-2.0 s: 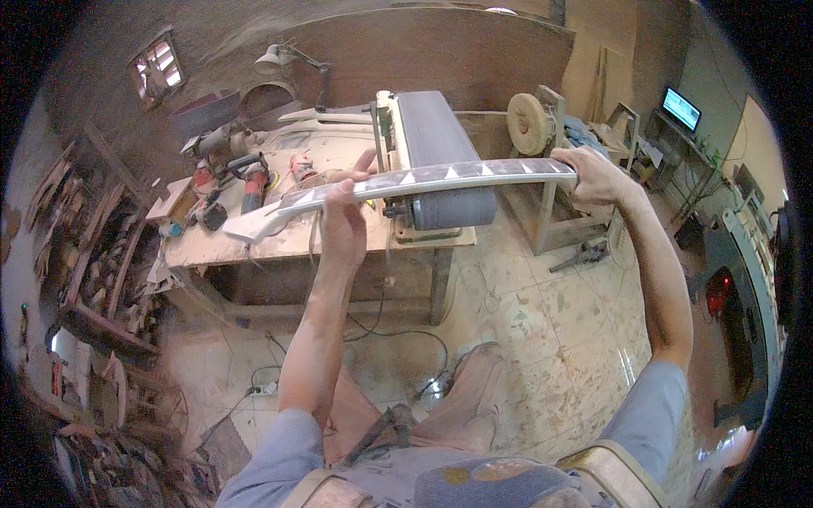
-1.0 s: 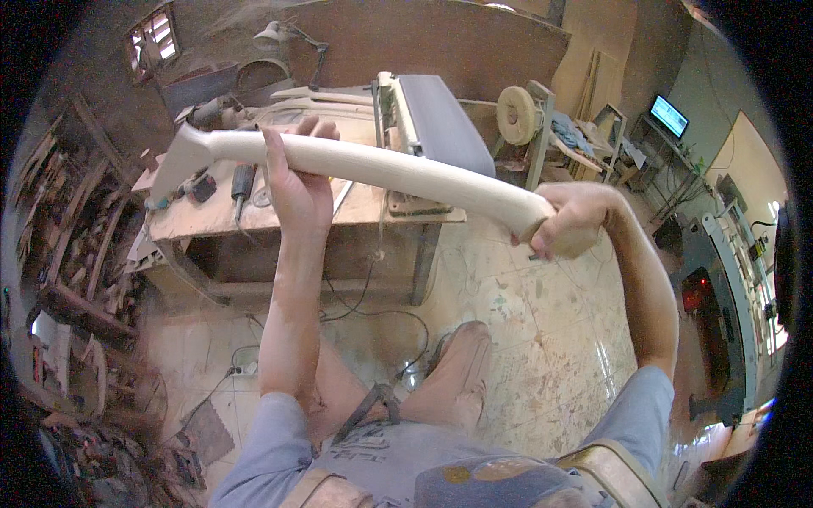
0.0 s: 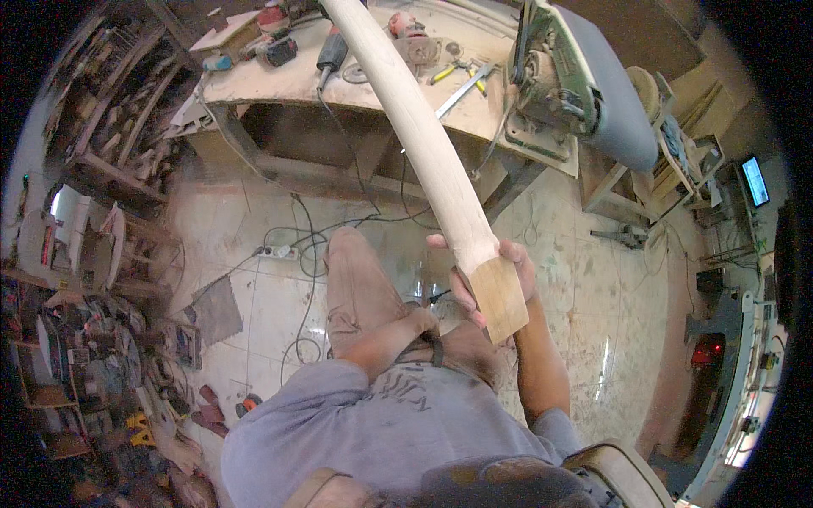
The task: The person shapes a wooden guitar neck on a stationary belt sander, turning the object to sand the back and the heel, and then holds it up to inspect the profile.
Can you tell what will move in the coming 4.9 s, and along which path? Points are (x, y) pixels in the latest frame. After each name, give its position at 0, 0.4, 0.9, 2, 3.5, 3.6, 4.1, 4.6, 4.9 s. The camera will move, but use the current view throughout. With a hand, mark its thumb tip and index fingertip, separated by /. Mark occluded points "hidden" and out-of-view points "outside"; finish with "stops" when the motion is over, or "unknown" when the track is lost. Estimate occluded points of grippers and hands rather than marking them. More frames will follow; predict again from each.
wooden guitar neck with dark fretboard: (409, 112) (384, 105) (427, 95) (623, 74) (648, 127) (644, 126) (647, 125) (635, 124) (645, 126)
left hand: (452, 296)/(448, 300) (438, 294)/(432, 301) (410, 206)/(430, 220) (554, 151)/(550, 153) (555, 53)/(548, 41) (543, 64)/(544, 51) (552, 56)/(538, 45) (529, 67)/(537, 55) (555, 56)/(530, 46)
right hand: (514, 236)/(428, 240) (491, 199)/(414, 226) (495, 208)/(413, 206) (687, 192)/(730, 166) (686, 164)/(692, 148) (681, 163)/(686, 146) (684, 161)/(691, 147) (670, 166)/(679, 145) (681, 162)/(687, 149)

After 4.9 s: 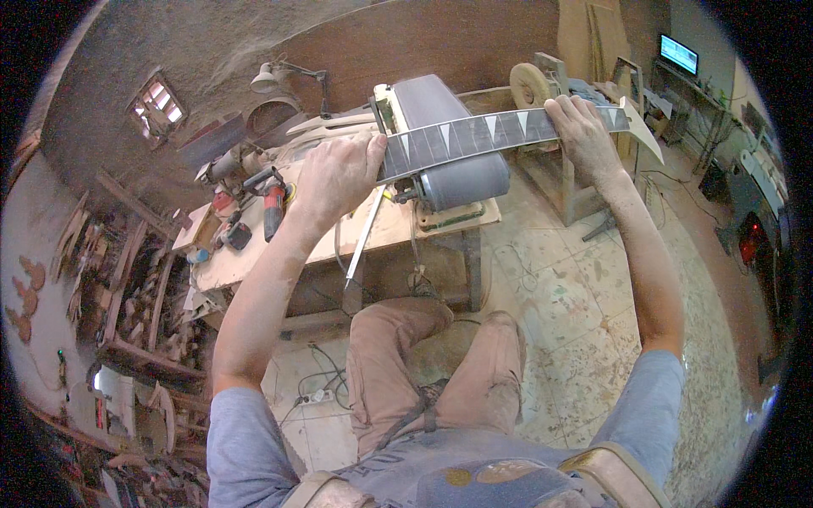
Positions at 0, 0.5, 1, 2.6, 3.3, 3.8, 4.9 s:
wooden guitar neck with dark fretboard: (493, 133) (485, 141) (487, 134) (457, 158) (507, 160) outside (462, 77)
left hand: (380, 151)/(363, 155) (361, 181)/(372, 163) (376, 149)/(367, 145) (303, 183)/(310, 216) (357, 276)/(386, 201) (525, 236)/(464, 152) (480, 336)/(481, 330)
right hand: (559, 125)/(551, 110) (561, 136)/(549, 123) (553, 123)/(545, 109) (587, 151)/(574, 138) (673, 96)/(650, 65) (494, 164)/(494, 143) (469, 88)/(494, 97)

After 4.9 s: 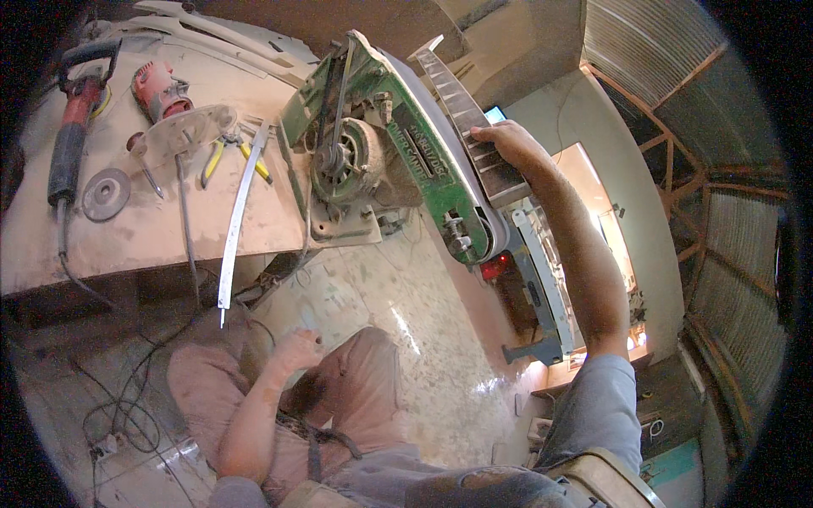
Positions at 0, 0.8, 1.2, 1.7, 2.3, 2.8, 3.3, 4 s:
wooden guitar neck with dark fretboard: (465, 114) (459, 109) stops
left hand: (324, 352)/(317, 344) (312, 361)/(309, 338) (309, 364)/(304, 343) (308, 365)/(301, 345) (308, 367)/(301, 342) (304, 367)/(297, 348) (303, 369)/(298, 356) (297, 369)/(294, 358)
right hand: (469, 132)/(475, 151) (458, 133)/(471, 118) (464, 120)/(464, 121) (467, 125)/(468, 123) (461, 132)/(471, 121) (466, 124)/(465, 127) (461, 134)/(469, 130) (467, 132)/(471, 132)

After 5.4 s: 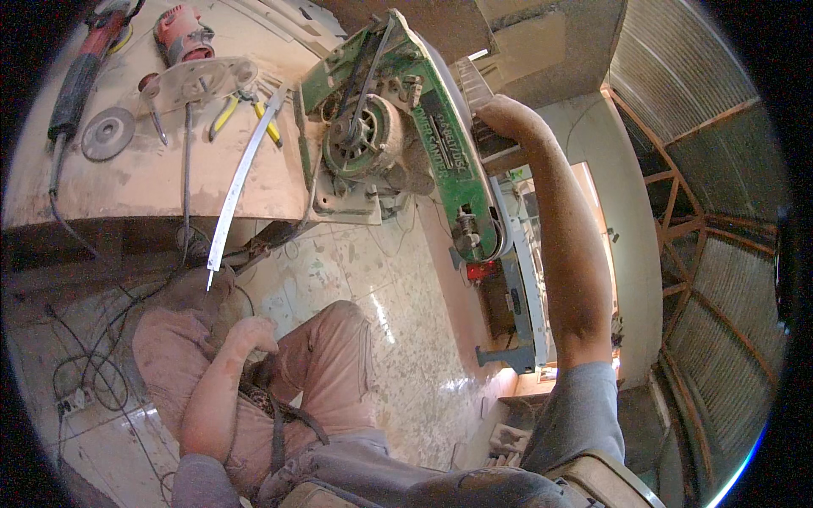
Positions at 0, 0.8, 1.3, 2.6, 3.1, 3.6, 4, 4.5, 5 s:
wooden guitar neck with dark fretboard: (475, 94) (478, 97) (479, 99) (446, 67) (452, 78) (448, 69) (462, 90) (470, 91) (474, 95)
left hand: (274, 350)/(270, 332) (275, 354)/(270, 335) (275, 360)/(270, 336) (263, 362)/(259, 343) (264, 365)/(256, 345) (262, 365)/(257, 339) (260, 367)/(253, 349) (258, 360)/(254, 346) (265, 357)/(258, 344)
right hand: (483, 124)/(484, 127) (485, 127)/(484, 129) (484, 130)/(484, 130) (475, 114)/(467, 101) (479, 126)/(469, 113) (465, 111)/(463, 103) (465, 118)/(459, 118) (466, 111)/(461, 116) (471, 122)/(467, 128)

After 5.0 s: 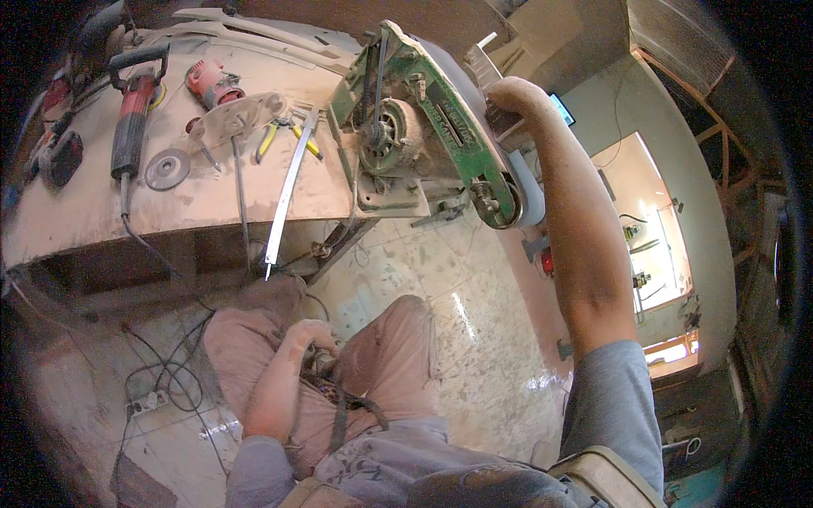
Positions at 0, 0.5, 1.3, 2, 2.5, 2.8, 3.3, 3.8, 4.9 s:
wooden guitar neck with dark fretboard: (488, 79) (490, 80) (449, 57) (497, 103) (496, 106) (472, 70) (488, 80) (564, 177) (595, 249)
left hand: (336, 354)/(329, 343) (334, 356)/(332, 341) (333, 360)/(329, 346) (331, 362)/(325, 350) (333, 364)/(330, 348) (328, 360)/(330, 344) (324, 360)/(328, 337) (407, 333)/(403, 313) (546, 303)/(589, 270)
right hand: (492, 105)/(492, 112) (491, 109)/(494, 114) (466, 80)/(482, 88) (522, 152)/(534, 139) (525, 163)/(539, 151) (478, 95)/(488, 96) (490, 101)/(493, 106) (575, 182)/(561, 182) (586, 253)/(567, 257)

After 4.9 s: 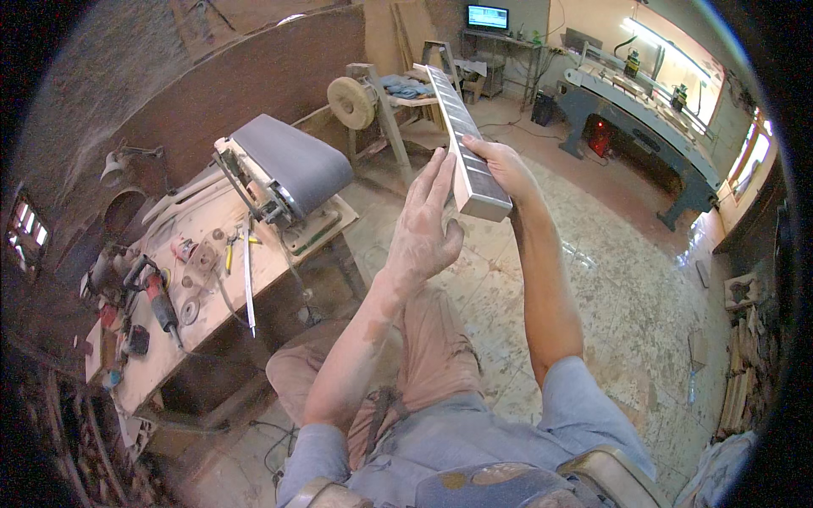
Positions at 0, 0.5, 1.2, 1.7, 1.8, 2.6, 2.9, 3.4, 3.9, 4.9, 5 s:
wooden guitar neck with dark fretboard: (457, 124) (444, 133) (446, 154) (417, 141) (406, 136) (383, 131) (385, 132) (381, 134) (385, 134) (388, 132) (392, 131)
left hand: (445, 222)/(449, 155) (465, 206)/(426, 150) (434, 116)/(403, 100) (279, 96)/(279, 94) (273, 105)/(276, 103) (269, 120)/(279, 113) (271, 128)/(279, 114) (265, 131)/(274, 116) (269, 138)/(276, 118) stops
right hand: (465, 135)/(456, 156) (450, 128)/(435, 136) (454, 174)/(485, 146) (427, 170)/(445, 144) (417, 165)/(430, 138) (398, 153)/(403, 133) (399, 154)/(406, 134) (397, 156)/(403, 138) (402, 155)/(406, 137) stops

